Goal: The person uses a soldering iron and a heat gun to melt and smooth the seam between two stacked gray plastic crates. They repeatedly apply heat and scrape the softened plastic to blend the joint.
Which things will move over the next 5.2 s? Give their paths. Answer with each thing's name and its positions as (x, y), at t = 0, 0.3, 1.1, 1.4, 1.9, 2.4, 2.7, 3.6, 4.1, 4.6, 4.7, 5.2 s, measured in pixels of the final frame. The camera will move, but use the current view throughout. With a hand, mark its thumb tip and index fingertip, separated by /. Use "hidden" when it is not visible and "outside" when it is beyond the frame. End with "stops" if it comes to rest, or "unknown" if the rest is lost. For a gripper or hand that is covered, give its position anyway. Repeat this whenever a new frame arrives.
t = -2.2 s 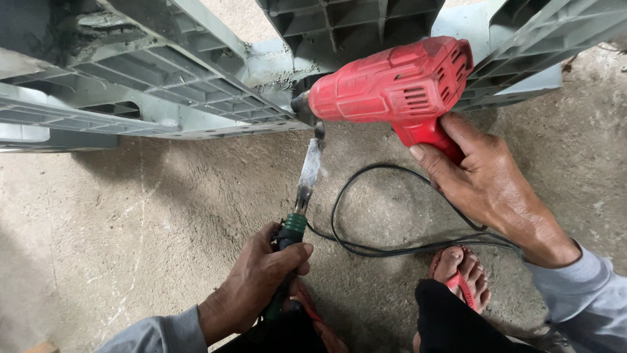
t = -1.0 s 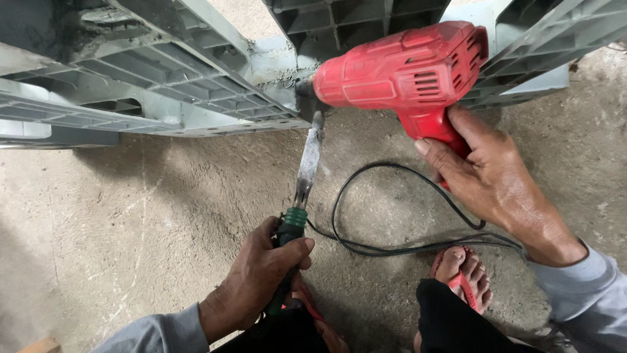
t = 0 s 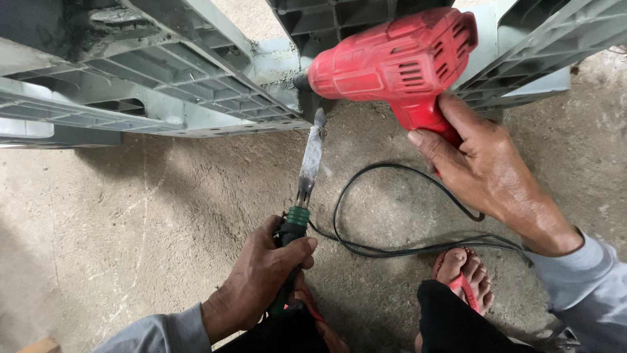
red heat gun: (397, 67) (383, 63) (368, 63) (365, 62) (362, 61) (359, 59) (354, 58) (320, 51) (323, 50) (322, 51) (322, 51) (329, 50)
right hand: (415, 140)/(418, 123) (406, 138)/(409, 120) (392, 136)/(391, 98) (389, 134)/(389, 96) (387, 135)/(385, 97) (385, 134)/(383, 86) (383, 132)/(380, 84) (364, 120)/(359, 68) (371, 120)/(367, 68) (369, 120)/(367, 65) (370, 120)/(366, 67) (379, 118)/(375, 72)

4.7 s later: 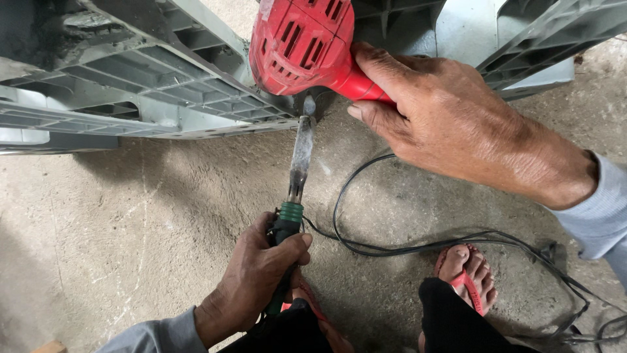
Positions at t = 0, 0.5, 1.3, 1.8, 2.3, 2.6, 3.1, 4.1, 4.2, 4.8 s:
red heat gun: (308, 50) (314, 49) (336, 50) (351, 54) (368, 59) (373, 64) (388, 67) (366, 57) (367, 57) (360, 56)
right hand: (359, 118)/(352, 64) (369, 115)/(363, 69) (387, 116)/(379, 59) (394, 117)/(385, 64) (409, 129)/(406, 91) (416, 133)/(412, 96) (430, 137)/(425, 115) (403, 122)/(402, 85) (402, 123)/(402, 84) (399, 120)/(398, 69)

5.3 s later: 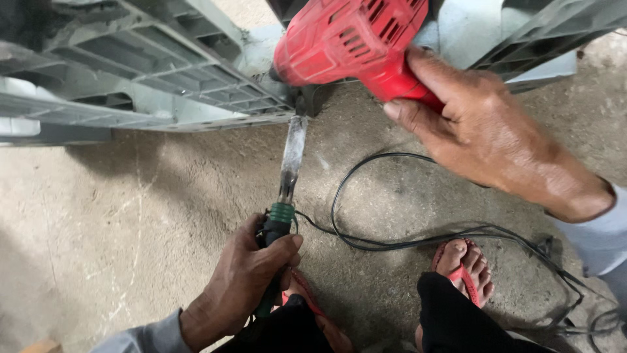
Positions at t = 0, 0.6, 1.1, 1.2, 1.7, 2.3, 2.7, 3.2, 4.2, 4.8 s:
red heat gun: (353, 44) outside outside outside outside (594, 186) stops
green-handled soldering iron: (283, 205) (278, 193) (313, 212) (318, 215) (313, 213) (327, 204) (350, 199) (389, 183) (368, 109) (360, 85)
left hand: (297, 235)/(288, 233) (287, 223)/(274, 221) (316, 246)/(301, 229) (320, 247)/(306, 235) (323, 241)/(304, 227) (346, 232)/(326, 233) (364, 240)/(341, 222) (361, 234)/(330, 180) (218, 96)/(219, 116) (199, 96)/(210, 84)
right hand: (390, 118)/(387, 83) (496, 224)/(498, 212) (545, 205)/(551, 203) (533, 199)/(553, 185) (552, 188)/(582, 153) (541, 214)/(546, 202) (369, 229)/(346, 220) (389, 216)/(389, 204) (393, 134)/(418, 103) (376, 114)/(383, 93)

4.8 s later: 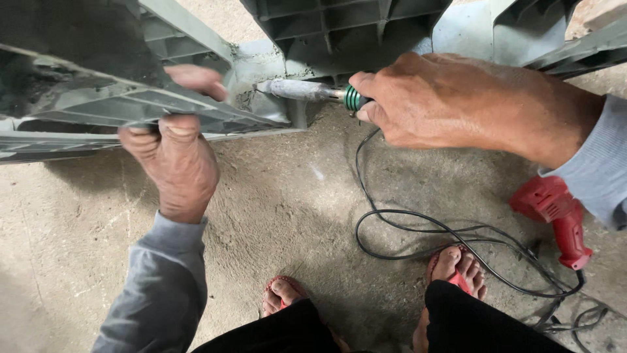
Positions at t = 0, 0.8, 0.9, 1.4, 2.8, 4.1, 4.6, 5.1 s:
green-handled soldering iron: (345, 95) (353, 88) (354, 89) (360, 92) (383, 119) (384, 165) stops
left hand: (187, 115)/(198, 100) (197, 99)/(208, 93) (197, 98)/(210, 93) (206, 97)/(220, 97) (232, 121)/(233, 112) (206, 112)/(198, 98) (203, 118)/(200, 106) (203, 114)/(199, 98)
right hand: (361, 123)/(368, 102) (376, 117)/(402, 94) (386, 126)/(413, 102) (383, 134)/(391, 124) (406, 153)/(395, 108) (396, 188)/(381, 150) (395, 182)/(377, 157) (398, 184)/(378, 152)

